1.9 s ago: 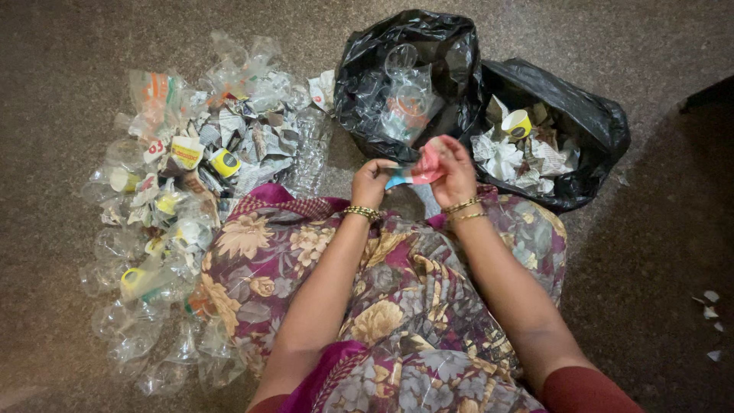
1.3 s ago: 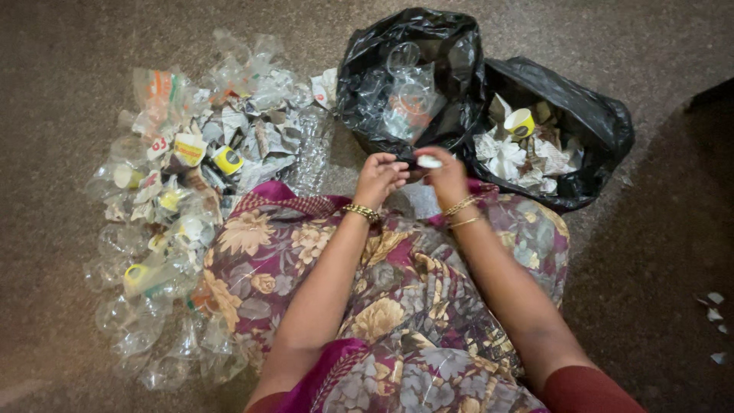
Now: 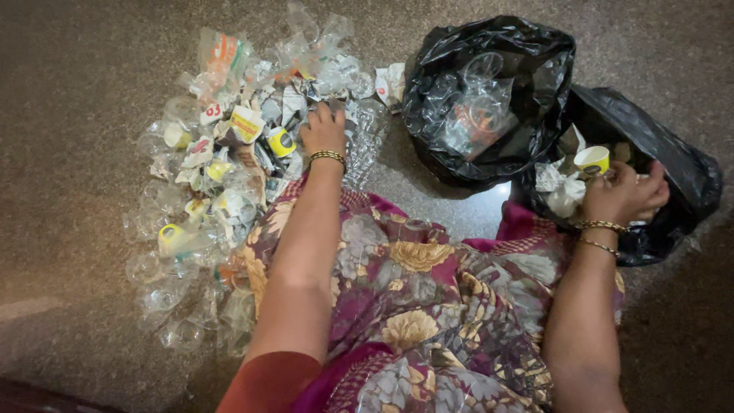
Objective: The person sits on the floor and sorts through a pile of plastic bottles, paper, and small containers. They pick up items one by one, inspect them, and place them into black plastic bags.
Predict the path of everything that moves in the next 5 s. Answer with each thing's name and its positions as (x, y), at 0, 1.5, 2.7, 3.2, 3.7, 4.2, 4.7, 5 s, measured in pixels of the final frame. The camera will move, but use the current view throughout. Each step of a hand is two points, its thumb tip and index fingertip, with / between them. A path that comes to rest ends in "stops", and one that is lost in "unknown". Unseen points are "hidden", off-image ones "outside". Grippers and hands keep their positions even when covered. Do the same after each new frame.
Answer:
stained newspaper scrap: hidden (455, 177) (472, 170) (471, 164) (484, 171) (477, 172) (480, 167) (486, 179)
left hand: (335, 124)/(335, 111) (453, 184)/(456, 187) (455, 183)/(456, 186) (452, 181)/(451, 182) (464, 191)/(463, 187) (458, 191)/(457, 186) (456, 188)/(457, 182) (467, 197)/(465, 189)
right hand: (603, 185)/(613, 175) (468, 194)/(471, 188) (464, 190)/(464, 178) (464, 188)/(462, 179) (484, 182)/(488, 168) (543, 170)/(538, 168) (465, 189)/(460, 177) (477, 182)/(475, 172)

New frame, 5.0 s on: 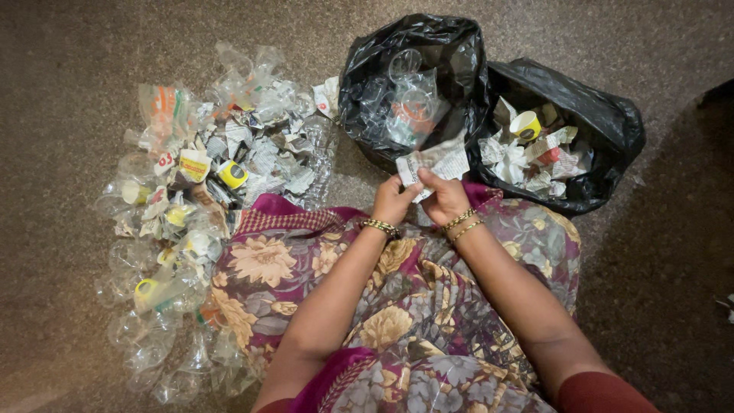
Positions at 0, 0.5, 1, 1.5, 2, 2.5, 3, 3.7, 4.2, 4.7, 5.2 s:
stained newspaper scrap: (431, 165) (438, 168) (420, 151) (423, 157) (413, 177) (409, 174) (472, 150) hidden hidden hidden hidden
newspaper scrap with blue patch: hidden hidden hidden hidden hidden hidden hidden hidden hidden (363, 141) (416, 164)
left hand: (419, 186)/(417, 179) (420, 189)/(420, 182) (405, 176)/(406, 172) (410, 179)/(409, 174) (397, 180)/(402, 175) (408, 182)/(403, 161) (315, 157)/(312, 154) (311, 171)/(308, 168) (305, 161)/(305, 158) (354, 147)/(342, 131) (401, 172)/(395, 171)
right hand: (422, 170)/(419, 161) (466, 143)/(469, 139) (411, 176)/(402, 169) (448, 153)/(445, 147) (441, 156)/(427, 145) (408, 177)/(411, 172) (461, 146)/(458, 148) (532, 149)/(549, 132) (541, 139)/(571, 117) (464, 156)/(471, 134) (430, 168)/(423, 168)

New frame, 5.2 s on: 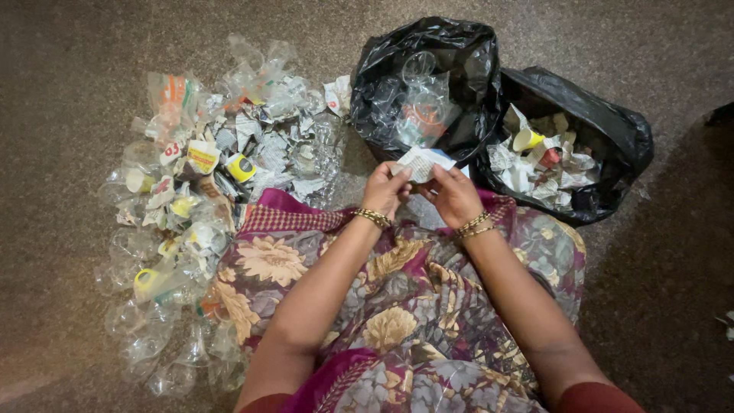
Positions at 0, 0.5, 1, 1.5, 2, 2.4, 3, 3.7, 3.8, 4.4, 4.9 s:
newspaper scrap with blue patch: (423, 163) (421, 168) (439, 170) (437, 167) (447, 165) (449, 174) (433, 155) (444, 162) (443, 162) (432, 163) (415, 175)
left hand: (408, 170)/(402, 168) (419, 182)/(419, 176) (420, 182)/(424, 178) (415, 176)/(419, 174) (419, 180)/(421, 174) (429, 191)/(430, 187) (414, 174)/(416, 177) (418, 179)/(419, 181) (418, 179)/(418, 183) (417, 177)/(415, 175) (391, 173)/(401, 167)
right hand: (438, 167)/(431, 167) (425, 175)/(422, 168) (439, 166)/(442, 156) (473, 153)/(474, 147) (424, 175)/(422, 169) (453, 162)/(453, 158) (452, 161)/(447, 153) (435, 167)/(427, 164) (439, 165)/(432, 161) (459, 156)/(458, 154) (436, 171)/(437, 160)

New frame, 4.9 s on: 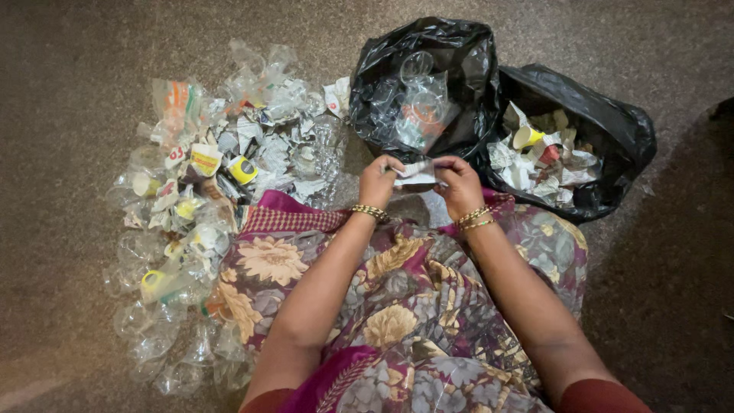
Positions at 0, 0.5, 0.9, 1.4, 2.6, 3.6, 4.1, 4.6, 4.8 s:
newspaper scrap with blue patch: (415, 174) (415, 171) (454, 150) (563, 140) hidden hidden hidden hidden hidden
crumpled grayish paper scrap: hidden hidden hidden hidden (367, 147) (429, 172) (409, 154) (405, 168) (404, 163)
left hand: (392, 173)/(401, 167) (408, 179)/(415, 162) (317, 168)/(301, 144) (314, 166)/(309, 159) (356, 156)/(353, 156) (414, 188)/(414, 179) (396, 173)/(394, 166) (409, 182)/(408, 171) (408, 179)/(406, 169)
right hand: (436, 170)/(437, 159) (417, 181)/(422, 180) (461, 162)/(460, 143) (586, 127)/(584, 133) (542, 165)/(554, 155) (430, 170)/(429, 162) (481, 146)/(472, 145) (422, 171)/(413, 160) (418, 177)/(403, 181)

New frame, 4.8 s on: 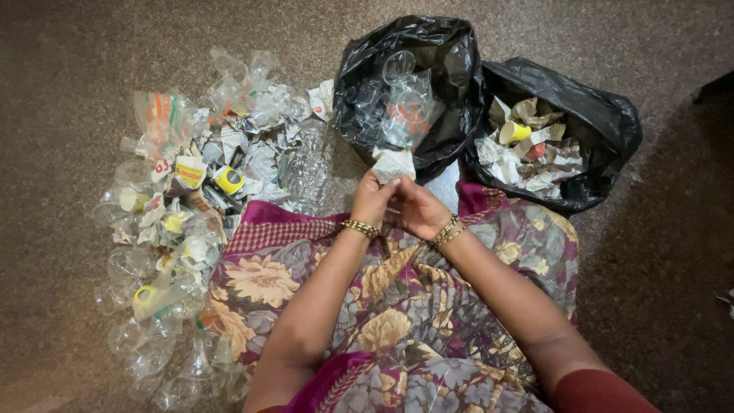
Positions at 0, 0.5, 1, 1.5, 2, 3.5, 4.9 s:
crumpled grayish paper scrap: (393, 165) (424, 162) (428, 173) (398, 159) (415, 162) (443, 154) hidden
left hand: (399, 181)/(396, 171) (398, 177)/(406, 179) (408, 187)/(409, 189) (384, 168)/(391, 167) (398, 182)/(399, 176) (388, 183)/(387, 167) (277, 133)/(275, 126)
right hand: (407, 179)/(393, 183) (408, 181)/(401, 171) (432, 160)/(435, 156) (459, 141)/(442, 144) (407, 175)/(398, 171) (440, 163)/(443, 145) (422, 170)/(415, 168)

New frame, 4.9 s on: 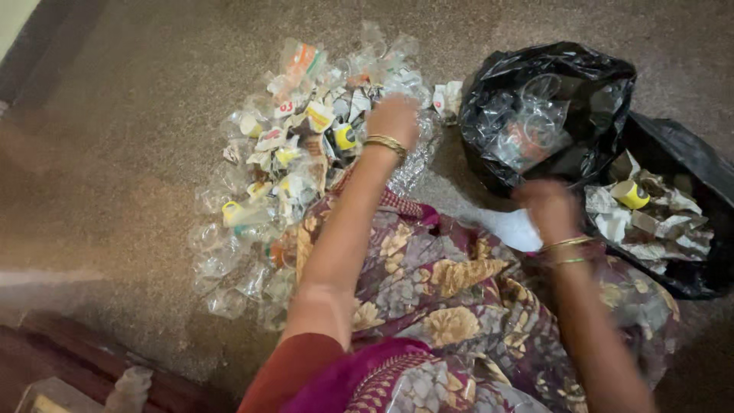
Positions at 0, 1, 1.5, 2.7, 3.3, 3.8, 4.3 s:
yellow paper cup: (344, 137) hidden hidden (492, 178) (497, 250) (504, 176) (539, 185)
left hand: (414, 113)/(415, 106) (370, 127)/(368, 129) (371, 136)/(365, 134) (481, 171)/(489, 162) (499, 241)/(499, 238) (507, 188)/(505, 155) (519, 217)/(516, 193)
right hand: (530, 200)/(522, 195) (466, 237)/(457, 238) (468, 230)/(459, 231) (621, 411)/(608, 391) (543, 287)/(575, 287) (537, 197)/(533, 185) (550, 195)/(551, 185)

